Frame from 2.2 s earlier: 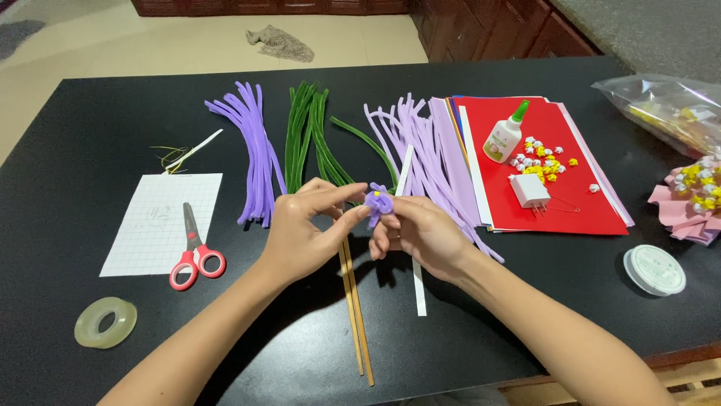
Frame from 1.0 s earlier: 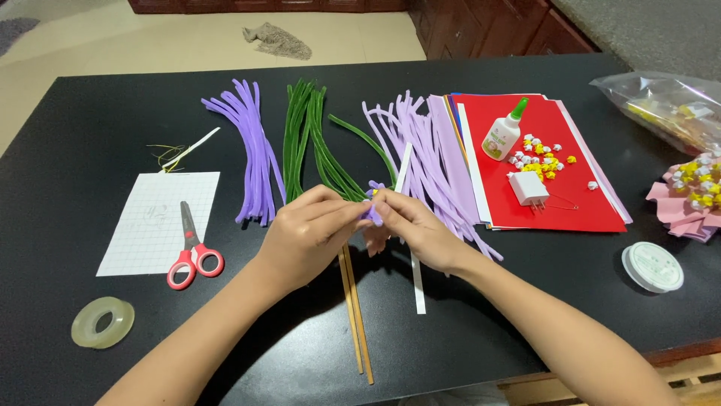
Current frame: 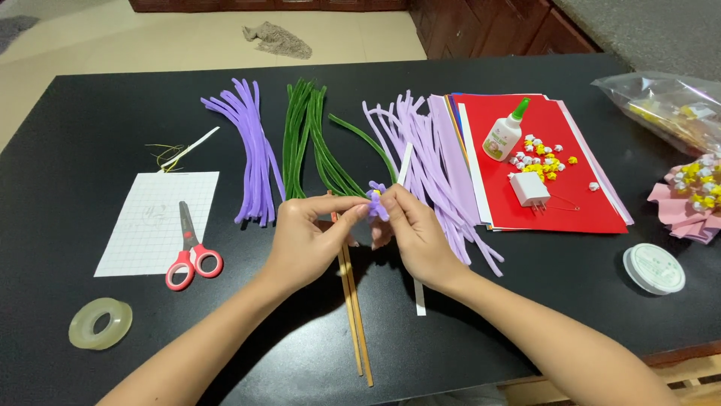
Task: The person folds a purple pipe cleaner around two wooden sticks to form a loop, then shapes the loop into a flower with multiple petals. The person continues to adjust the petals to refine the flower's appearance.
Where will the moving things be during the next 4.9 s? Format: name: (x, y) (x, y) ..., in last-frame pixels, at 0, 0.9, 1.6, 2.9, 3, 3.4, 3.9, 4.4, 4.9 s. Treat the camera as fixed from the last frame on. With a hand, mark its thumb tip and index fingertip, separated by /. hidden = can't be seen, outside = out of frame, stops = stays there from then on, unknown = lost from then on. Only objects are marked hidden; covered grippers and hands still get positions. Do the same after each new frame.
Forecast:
left hand: (362, 210)/(371, 198) (355, 208)/(367, 204) (357, 215)/(366, 210) (361, 211)/(368, 210) (365, 211)/(369, 212) (359, 204)/(368, 200) (355, 205)/(365, 200) stops
right hand: (384, 196)/(377, 223) (379, 201)/(368, 185) (375, 216)/(359, 205) (369, 218)/(351, 224) (369, 219)/(353, 229) (371, 215)/(356, 220) (371, 204)/(356, 211) (368, 225)/(360, 210) (373, 199)/(359, 205)

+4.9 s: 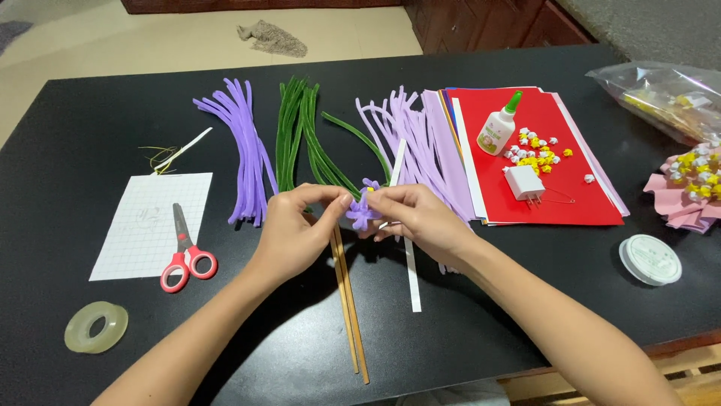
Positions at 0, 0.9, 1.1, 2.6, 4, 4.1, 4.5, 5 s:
purple pipe cleaner flower: (360, 212) (367, 201) (367, 201) (375, 224) (368, 208) (367, 208) (366, 211) (369, 200)
left hand: (345, 197)/(354, 194) (358, 209)/(366, 194) (358, 209)/(365, 194) (361, 217)/(365, 222) (352, 210)/(362, 201) (351, 207)/(361, 202) (354, 204)/(355, 209) (341, 188)/(356, 195)
right hand: (366, 197)/(353, 203) (363, 209)/(359, 197) (364, 209)/(361, 197) (370, 223)/(362, 230) (356, 212)/(351, 204) (357, 216)/(352, 206) (357, 219)/(353, 208) (365, 208)/(361, 198)

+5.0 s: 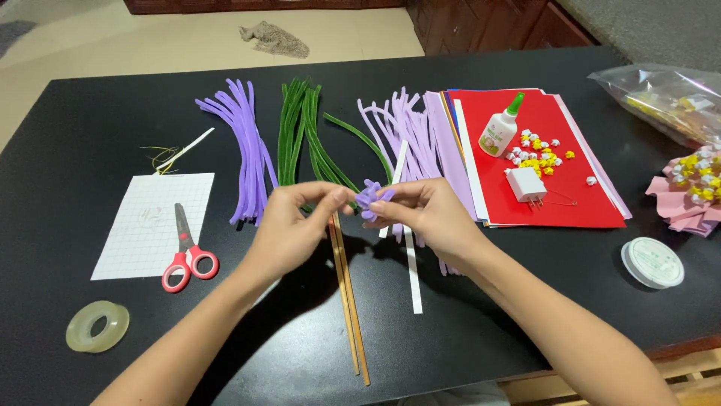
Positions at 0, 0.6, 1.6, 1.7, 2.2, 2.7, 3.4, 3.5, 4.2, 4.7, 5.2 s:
purple pipe cleaner flower: (371, 201) (369, 213) (376, 221) (376, 221) (376, 211) (372, 224) (372, 217) (373, 218) (366, 222) (371, 221) (382, 230)
left hand: (343, 190)/(358, 196) (348, 216)/(355, 215) (361, 214)/(357, 221) (361, 213)/(355, 220) (364, 217)/(368, 195) (365, 227)/(371, 212) (360, 217)/(370, 215) (361, 218)/(369, 217) (350, 216)/(362, 219) (351, 212)/(365, 224) (365, 229)/(376, 221)
right hand: (367, 209)/(363, 199) (359, 225)/(358, 215) (363, 231)/(372, 224) (363, 231)/(371, 225) (368, 226)/(368, 212) (378, 232)/(374, 227) (366, 232)/(363, 211) (365, 232)/(366, 215) (358, 223)/(358, 224) (364, 227)/(360, 233) (373, 232)/(368, 243)

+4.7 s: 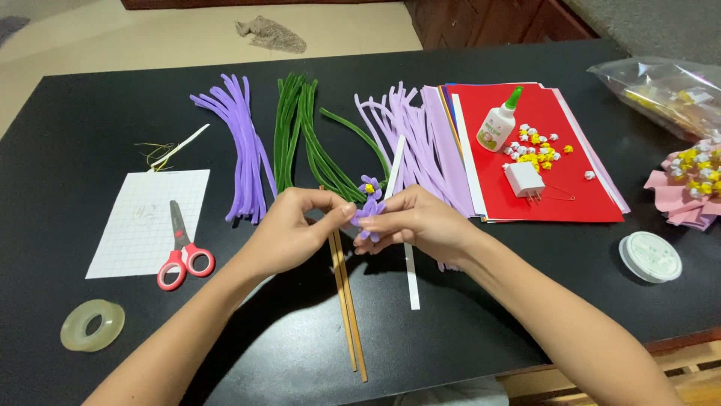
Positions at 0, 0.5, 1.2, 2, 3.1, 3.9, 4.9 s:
purple pipe cleaner flower: (367, 218) (378, 227) (370, 195) (369, 208) (376, 214) (376, 209) (368, 207)
left hand: (347, 209)/(361, 221) (361, 225)/(372, 218) (356, 212)/(363, 199) (347, 210)/(355, 213) (364, 221)/(369, 206) (354, 208)/(363, 206) (348, 201)/(360, 211)
right hand: (360, 224)/(356, 230) (369, 229)/(364, 240) (366, 201)/(356, 203) (360, 206)/(365, 212) (370, 219)/(373, 218) (364, 214)/(361, 206) (363, 207)/(360, 205)

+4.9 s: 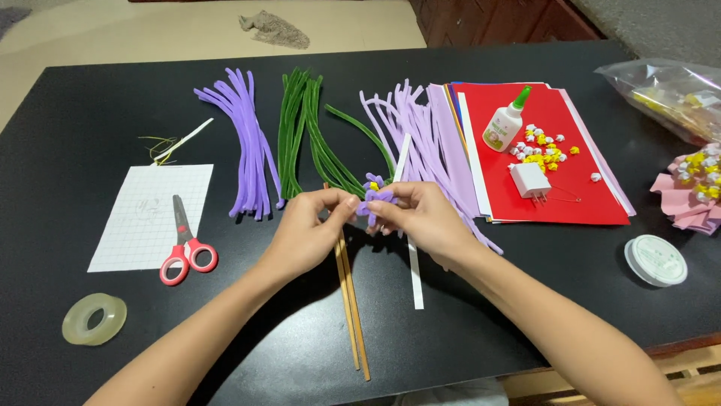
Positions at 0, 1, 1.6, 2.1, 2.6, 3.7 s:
purple pipe cleaner flower: (373, 204) (376, 210) (378, 223) (377, 198) (371, 207) (370, 204)
left hand: (353, 198)/(364, 208) (355, 210)/(369, 202) (362, 220)/(374, 213) (353, 199)/(358, 179) (361, 211)/(365, 207) (354, 195)/(363, 199)
right hand: (367, 204)/(365, 203) (368, 214)/(362, 215) (369, 221)/(362, 223) (378, 188)/(365, 195) (366, 214)/(359, 209) (369, 211)/(361, 205)

